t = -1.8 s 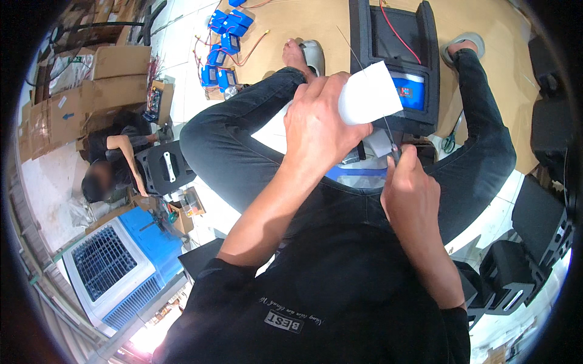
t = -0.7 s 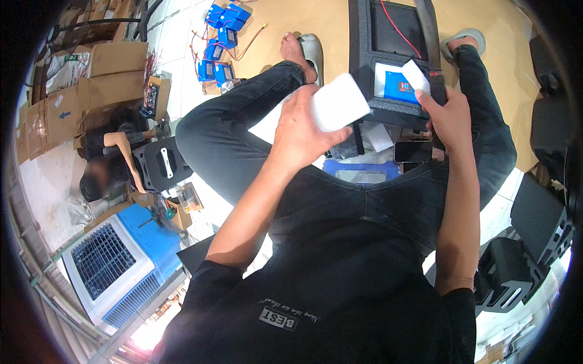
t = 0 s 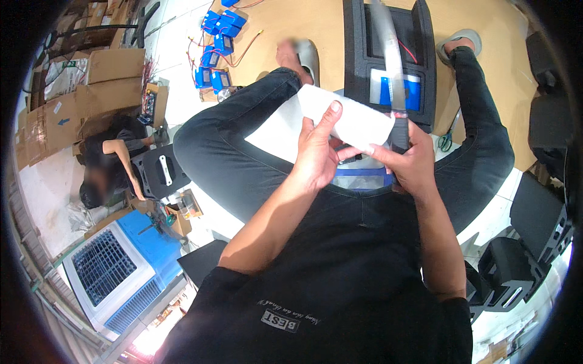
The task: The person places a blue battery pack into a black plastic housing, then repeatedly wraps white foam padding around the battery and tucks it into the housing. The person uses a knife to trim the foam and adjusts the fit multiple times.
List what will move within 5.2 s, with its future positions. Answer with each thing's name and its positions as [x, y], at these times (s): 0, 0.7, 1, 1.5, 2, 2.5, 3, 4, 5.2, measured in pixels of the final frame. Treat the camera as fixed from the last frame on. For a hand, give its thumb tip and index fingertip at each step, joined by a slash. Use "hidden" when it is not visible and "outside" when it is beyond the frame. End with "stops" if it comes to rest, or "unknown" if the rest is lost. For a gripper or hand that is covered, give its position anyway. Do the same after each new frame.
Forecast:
white foam block: [346, 118] [352, 138] [355, 144] [348, 139] [344, 135] [353, 130] [355, 120] [344, 103] [265, 94]
long knife with black handle: [396, 91] [404, 133] [417, 130] [373, 143] [370, 146] [368, 143] [365, 144] [395, 119] [336, 132]
left hand: [331, 104]/[328, 103] [356, 163]/[343, 118] [355, 167]/[345, 125] [351, 164]/[343, 122] [346, 162]/[340, 119] [350, 160]/[342, 117] [353, 153]/[342, 107] [345, 135]/[330, 95] [279, 113]/[245, 88]
right hand: [370, 149]/[381, 124] [399, 167]/[393, 172] [401, 166]/[394, 170] [372, 184]/[379, 186] [369, 192]/[377, 189] [366, 189]/[375, 189] [360, 182]/[368, 183] [373, 156]/[392, 147] [346, 150]/[353, 145]

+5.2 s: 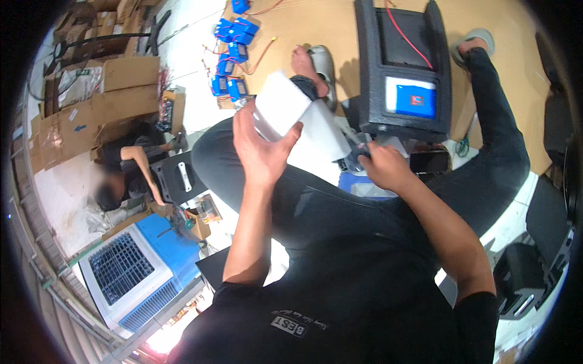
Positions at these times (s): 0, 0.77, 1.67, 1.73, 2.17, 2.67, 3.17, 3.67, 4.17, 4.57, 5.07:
white foam block: [281, 106] [404, 105] [419, 104] [420, 104] [422, 106] [412, 94] [400, 101] [402, 106] [408, 107] [415, 104] [406, 103]
long knife with black handle: [353, 141] [370, 165] stops
black plastic housing: [404, 67] [404, 67] [406, 66] [407, 66] [406, 64] [394, 52] [397, 50] [403, 56] [403, 63] stops
left hand: [296, 125]/[260, 100] [391, 125]/[395, 85] [416, 131]/[421, 94] [416, 131]/[421, 94] [422, 128]/[424, 100] [415, 110]/[415, 80] [387, 109]/[363, 70] [386, 107]/[363, 74] [388, 113]/[358, 73] [396, 116]/[361, 68] [389, 115]/[355, 68]
right hand: [364, 159]/[371, 153] [409, 165]/[403, 151] [436, 110]/[452, 98] [436, 110]/[452, 99] [441, 104]/[455, 98] [438, 99]/[449, 82] [386, 107]/[397, 90] [395, 111]/[403, 95] [399, 109]/[414, 93] [407, 105]/[410, 69] [401, 103]/[403, 71]

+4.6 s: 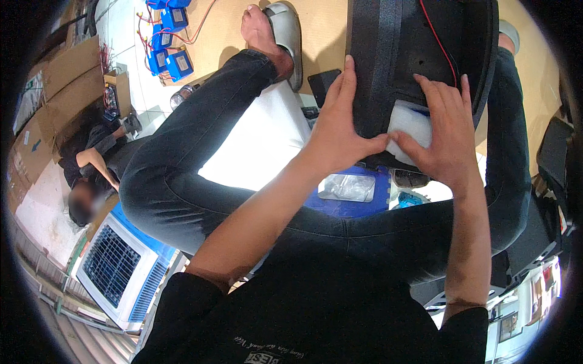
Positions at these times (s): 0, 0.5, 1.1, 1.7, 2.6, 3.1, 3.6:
white foam block: [414, 132] [400, 122] [395, 122] [404, 121] [410, 122] [420, 127] [403, 117]
black plastic housing: [421, 77] [412, 74] [410, 74] [409, 65] [411, 70] stops
left hand: [383, 138]/[341, 57] [373, 132]/[331, 57] [366, 121]/[333, 56] [372, 117]/[335, 55] [397, 123]/[347, 42] [399, 142]/[421, 103] [388, 151]/[407, 88]
right hand: [402, 129]/[421, 77] [393, 118]/[407, 75] [385, 102]/[400, 73] [386, 89]/[400, 64] [419, 110]/[427, 71] [478, 160]/[489, 148] [444, 131]/[447, 132]

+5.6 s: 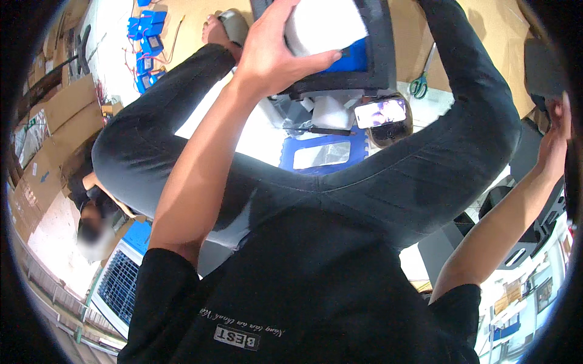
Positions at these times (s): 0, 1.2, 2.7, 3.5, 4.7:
white foam block: [324, 24] [250, 27] [211, 66] [229, 67] [189, 30]
left hand: [329, 54]/outside [280, 66]/[231, 5] [229, 85]/[187, 35] [244, 91]/[206, 40] [209, 61]/[168, 4]

